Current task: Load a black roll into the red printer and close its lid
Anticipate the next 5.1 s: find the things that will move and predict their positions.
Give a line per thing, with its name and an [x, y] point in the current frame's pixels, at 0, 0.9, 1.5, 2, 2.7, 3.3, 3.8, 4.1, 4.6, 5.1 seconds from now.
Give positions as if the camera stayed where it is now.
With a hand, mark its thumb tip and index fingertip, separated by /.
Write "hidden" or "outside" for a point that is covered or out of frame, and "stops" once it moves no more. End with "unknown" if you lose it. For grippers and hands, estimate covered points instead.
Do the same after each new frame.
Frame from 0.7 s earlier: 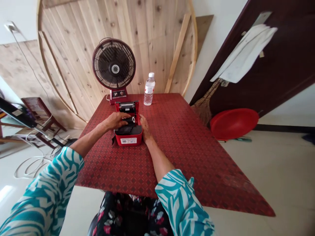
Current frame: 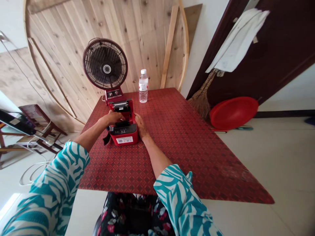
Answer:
red printer's hinged lid: [121, 107] [122, 107] [122, 117] [122, 117] [122, 118] [123, 118] [123, 118] [122, 118] [122, 117] [122, 106]
left hand: [121, 123]/[125, 125] [117, 130]/[124, 128] [115, 130]/[116, 127] [123, 140]/[118, 123] [120, 138]/[115, 121] [110, 126]/[109, 121] [112, 127]/[111, 121] [112, 128]/[111, 121] [112, 127]/[110, 118] [109, 121]/[109, 119]
right hand: [136, 116]/[132, 113] [137, 104]/[133, 102] [139, 112]/[132, 116] [139, 115]/[133, 118] [138, 117]/[132, 117] [139, 117]/[133, 116] [139, 118]/[133, 117] [139, 117]/[133, 116] [139, 117]/[137, 112] [139, 116]/[136, 113]

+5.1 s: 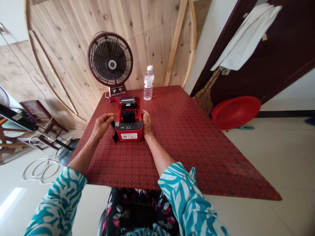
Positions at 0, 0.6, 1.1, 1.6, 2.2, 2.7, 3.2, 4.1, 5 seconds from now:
black roll with white core: [128, 117] [129, 120] [129, 119] [131, 117] [112, 104] [109, 114] stops
black roll with white core: hidden hidden hidden hidden [112, 122] [112, 122] [112, 122] [130, 113] [129, 121]
left hand: [116, 117]/[115, 115] [129, 117]/[132, 116] [129, 121]/[132, 121] [128, 119]/[133, 115] [114, 106]/[113, 100] [112, 115]/[105, 113] [110, 123]/[108, 119] [128, 117]/[131, 113] [123, 117]/[125, 120]

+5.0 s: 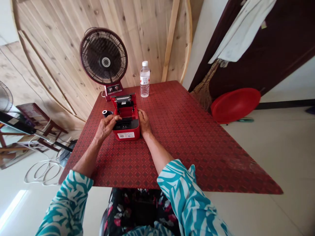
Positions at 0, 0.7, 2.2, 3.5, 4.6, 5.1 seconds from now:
left hand: [118, 117]/[121, 119] [117, 121]/[121, 124] [109, 121]/[112, 116] [113, 123]/[114, 114] [112, 122]/[114, 116] [127, 118]/[128, 116]
right hand: [139, 111]/[136, 109] [136, 97]/[131, 100] [141, 113]/[135, 112] [141, 112]/[135, 112] stops

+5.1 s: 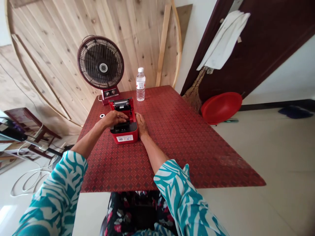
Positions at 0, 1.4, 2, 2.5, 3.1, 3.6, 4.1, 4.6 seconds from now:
black roll with white core: [102, 117] [102, 117] [102, 117] [104, 117] [110, 112] [124, 121] stops
black roll with white core: [123, 123] [118, 111] [103, 127] stops
left hand: [125, 122]/[127, 120] [115, 116]/[117, 109] [102, 128]/[101, 124] [105, 122]/[104, 118] [108, 118]/[111, 109] [120, 122]/[127, 120] [113, 116]/[116, 114] unknown

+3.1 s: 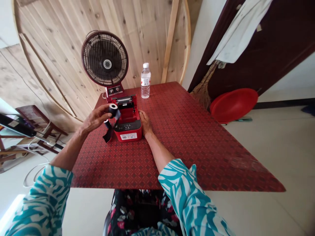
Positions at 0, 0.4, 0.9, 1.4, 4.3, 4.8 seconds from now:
black roll with white core: [113, 109] [128, 119] stops
left hand: [112, 115]/[114, 107] [124, 120]/[130, 118] [117, 113]/[119, 112] unknown

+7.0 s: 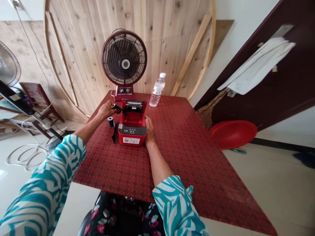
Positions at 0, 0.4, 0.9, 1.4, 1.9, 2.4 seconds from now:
black roll with white core: [115, 108] [109, 104] [111, 111] [114, 111] stops
left hand: [117, 111]/[115, 105] [111, 106]/[109, 107] [113, 114]/[110, 113] [109, 115]/[109, 114] [118, 124]/[119, 125] [122, 127]/[123, 127]

